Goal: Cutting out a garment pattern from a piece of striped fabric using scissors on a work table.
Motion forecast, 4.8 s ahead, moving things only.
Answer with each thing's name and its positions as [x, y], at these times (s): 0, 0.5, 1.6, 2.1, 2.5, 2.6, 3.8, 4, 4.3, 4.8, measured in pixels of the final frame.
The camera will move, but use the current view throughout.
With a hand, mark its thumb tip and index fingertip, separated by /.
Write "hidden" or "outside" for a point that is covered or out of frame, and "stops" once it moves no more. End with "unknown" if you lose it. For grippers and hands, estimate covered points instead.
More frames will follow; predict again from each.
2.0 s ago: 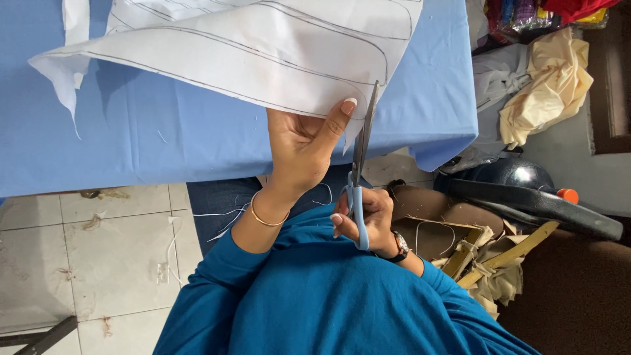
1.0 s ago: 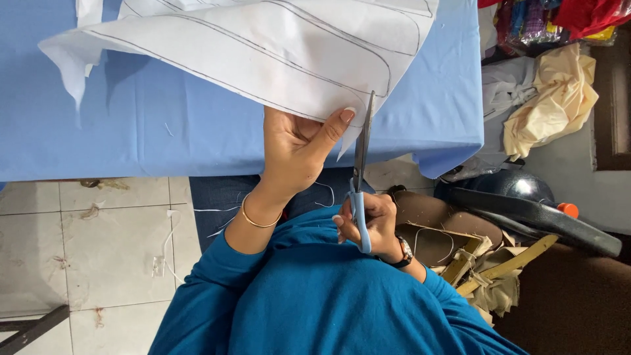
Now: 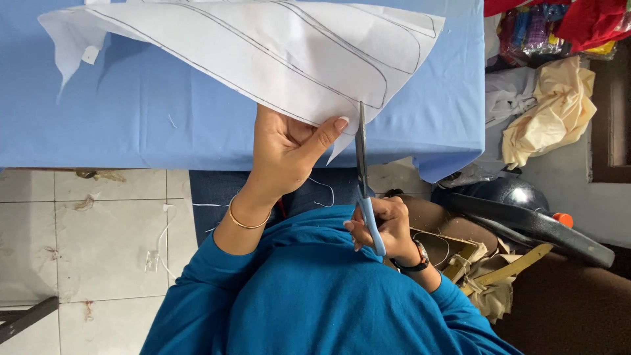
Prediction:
white fabric with drawn pattern lines: [276, 51] [275, 58] [265, 78] [273, 88] [272, 93] [272, 94] [280, 95] stops
blue-handled scissors: [364, 183] [366, 185] [366, 196] [363, 202] [361, 203] [361, 204] [356, 202] [356, 202] [360, 201] [363, 201]
left hand: [335, 121]/[297, 54] [324, 132]/[291, 72] [301, 151]/[271, 91] [294, 168]/[270, 116] [296, 172]/[271, 118] [297, 173]/[274, 121] [309, 167]/[265, 93] [309, 169]/[264, 94] [308, 171]/[262, 97] [304, 175]/[268, 105]
right hand: [347, 224]/[356, 230] [354, 226]/[366, 231] [364, 233]/[380, 240] [361, 248]/[381, 247] [361, 249]/[382, 249] [361, 251]/[382, 249] [352, 249]/[370, 247] [353, 248]/[373, 246] [358, 245]/[380, 244] [365, 247]/[376, 243]

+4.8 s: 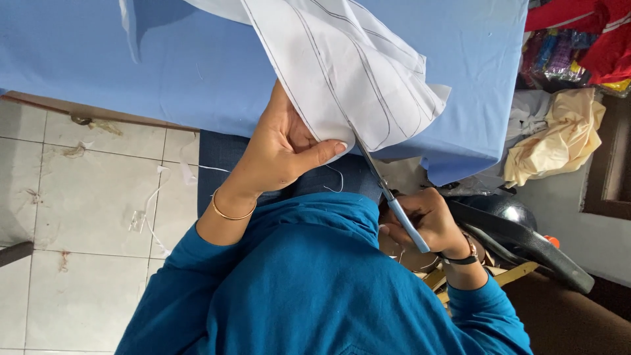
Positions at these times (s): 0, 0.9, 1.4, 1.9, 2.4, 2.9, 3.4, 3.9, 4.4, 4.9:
white fabric with drawn pattern lines: [333, 59] [310, 72] [281, 62] [396, 63] [319, 27] [322, 63] [325, 68] [326, 70] stops
blue-handled scissors: [384, 186] [358, 204] [387, 191] [422, 144] [469, 82] [344, 183] [334, 175] stops
left hand: [339, 146]/[316, 66] [285, 133]/[288, 88] [297, 122]/[303, 102] [345, 132]/[369, 118] [277, 99]/[273, 94] [280, 130]/[280, 127] [287, 137]/[282, 123] [292, 142]/[280, 114] [293, 147]/[282, 118] [296, 148]/[284, 117]
right hand: [379, 232]/[389, 230] [366, 241]/[386, 242] [392, 223]/[401, 225] [414, 143]/[427, 156] [445, 105]/[445, 130] [358, 227]/[362, 230] [344, 219]/[349, 222] [341, 216]/[345, 218] [336, 217]/[342, 222] [335, 216]/[347, 226]

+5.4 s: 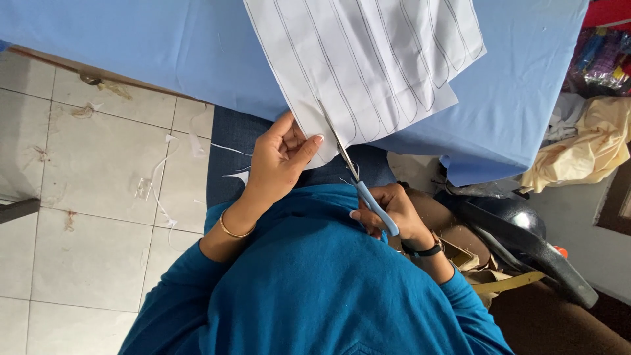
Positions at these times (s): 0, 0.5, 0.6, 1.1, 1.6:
left hand: [317, 140]/[308, 106] [315, 143]/[306, 110] [316, 143]/[307, 110] [320, 145]/[309, 110] [305, 113]/[308, 96]

